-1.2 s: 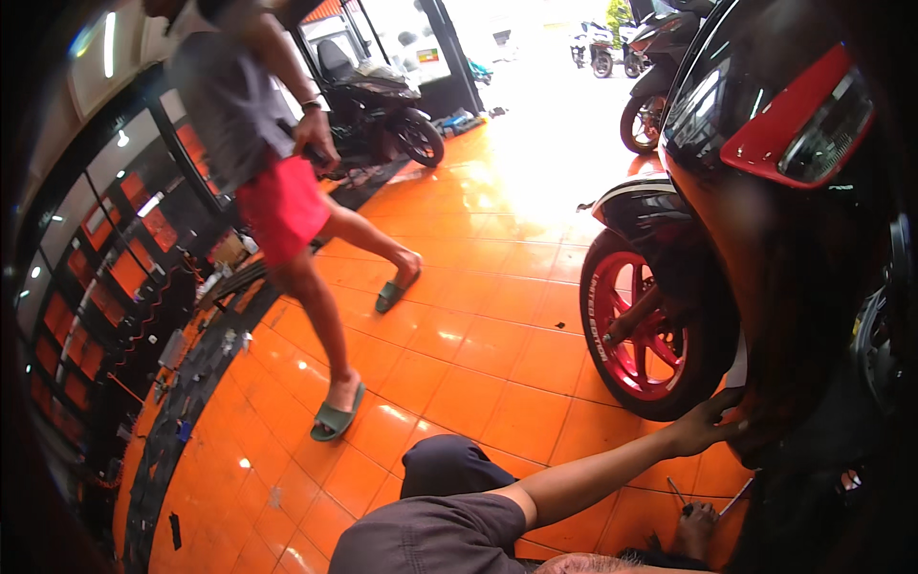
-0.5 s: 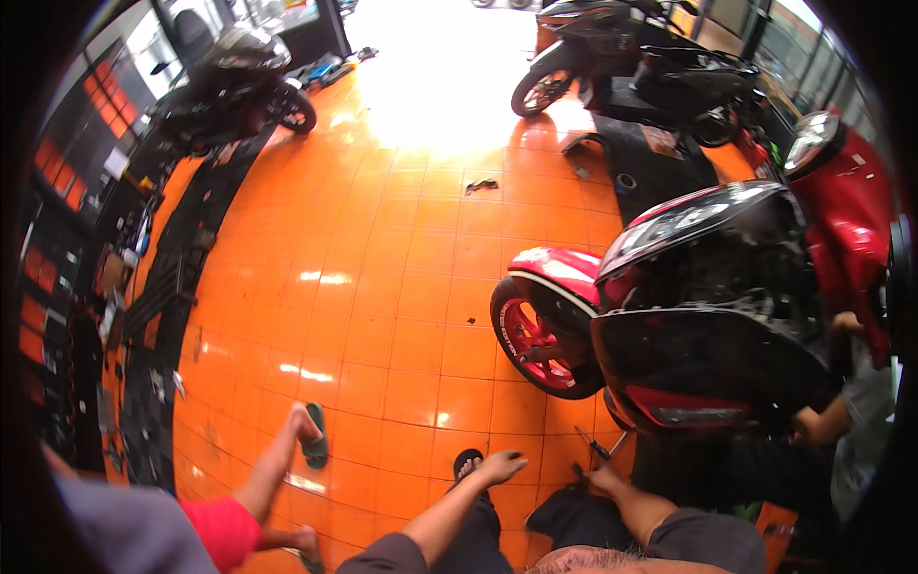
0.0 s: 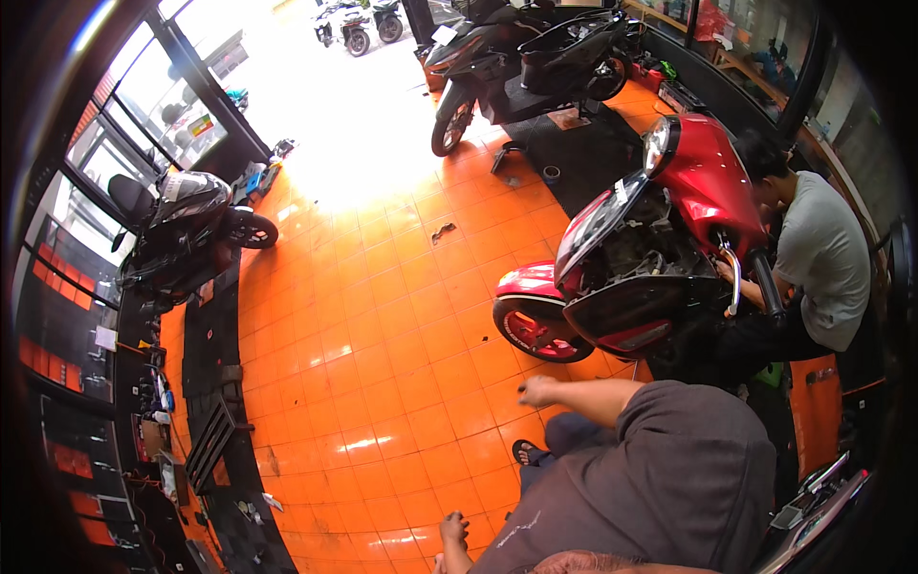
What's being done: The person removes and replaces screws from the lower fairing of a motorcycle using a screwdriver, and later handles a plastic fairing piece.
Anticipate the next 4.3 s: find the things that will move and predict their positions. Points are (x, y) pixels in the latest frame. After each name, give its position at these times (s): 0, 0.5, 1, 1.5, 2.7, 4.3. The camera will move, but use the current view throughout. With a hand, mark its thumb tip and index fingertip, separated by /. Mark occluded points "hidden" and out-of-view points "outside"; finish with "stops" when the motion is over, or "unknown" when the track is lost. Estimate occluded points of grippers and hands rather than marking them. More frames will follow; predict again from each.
silver-grey plastic fairing piece: hidden hidden hidden (629, 206) (639, 192) (510, 219)
left hand: (457, 511)/(460, 513) (399, 434)/(401, 437) (358, 310)/(361, 318) (413, 179)/(412, 184) (481, 184)/(477, 193) (458, 278)/(524, 280)
right hand: (519, 405)/(521, 392) (535, 351)/(547, 351) (497, 260)/(507, 267) (533, 234)/(539, 246) (615, 225)/(620, 227) (460, 278)/(524, 320)

